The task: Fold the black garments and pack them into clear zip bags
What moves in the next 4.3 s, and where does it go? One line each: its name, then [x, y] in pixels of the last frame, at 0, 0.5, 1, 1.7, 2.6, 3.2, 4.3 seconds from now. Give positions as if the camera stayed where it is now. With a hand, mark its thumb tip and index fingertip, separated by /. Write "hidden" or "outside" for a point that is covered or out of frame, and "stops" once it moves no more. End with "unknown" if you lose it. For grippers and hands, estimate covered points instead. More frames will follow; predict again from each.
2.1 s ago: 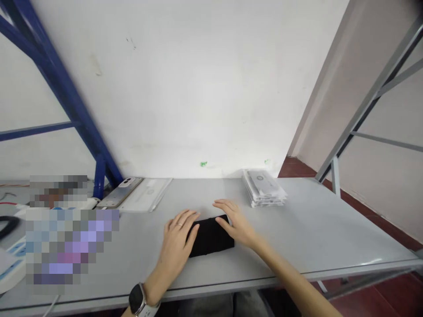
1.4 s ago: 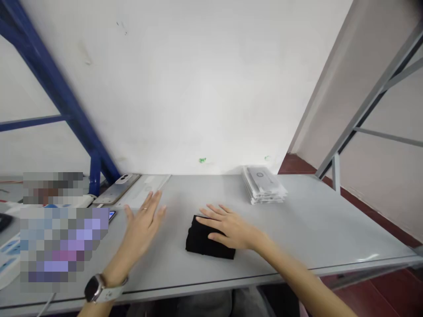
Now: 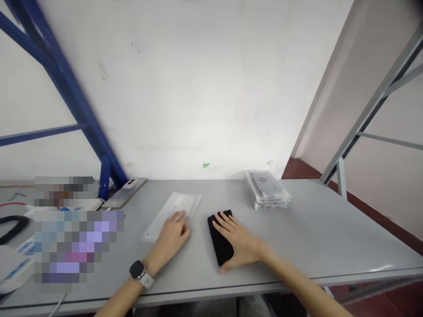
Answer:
folded black garment: [223, 238] [217, 235] [216, 221] [211, 218] [206, 235] [211, 224] [218, 217]
clear zip bag with logo: [172, 217] [185, 221] [185, 220] [187, 221] [185, 224] [201, 213] [215, 213]
left hand: [185, 227]/[185, 232] [199, 232]/[200, 238] [198, 233]/[199, 239] [198, 231]/[198, 238] [196, 231]/[197, 237] [201, 233]/[204, 232] [207, 236]/[216, 228]
right hand: [221, 274]/[213, 221] [216, 267]/[206, 226] [208, 244]/[206, 213] [199, 231]/[203, 206] [203, 251]/[193, 238] [205, 224]/[204, 208] [217, 236]/[214, 210]

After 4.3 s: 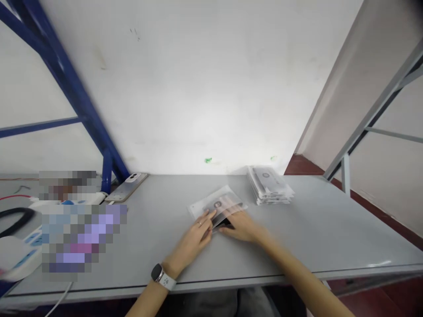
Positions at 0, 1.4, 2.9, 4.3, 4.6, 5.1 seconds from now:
folded black garment: [220, 212] [214, 206] [224, 224] [225, 239] [226, 250] [262, 241]
clear zip bag with logo: [217, 208] [214, 206] [224, 226] [224, 242] [224, 253] [262, 241]
left hand: [209, 231]/[218, 223] [198, 231]/[199, 238] [206, 247]/[216, 228] [210, 214]/[213, 202] [209, 213]/[212, 203] [203, 209]/[204, 202]
right hand: [219, 230]/[215, 205] [206, 230]/[202, 232] [250, 241]/[236, 222] [238, 291]/[228, 246] [246, 299]/[220, 261] [272, 249]/[264, 232]

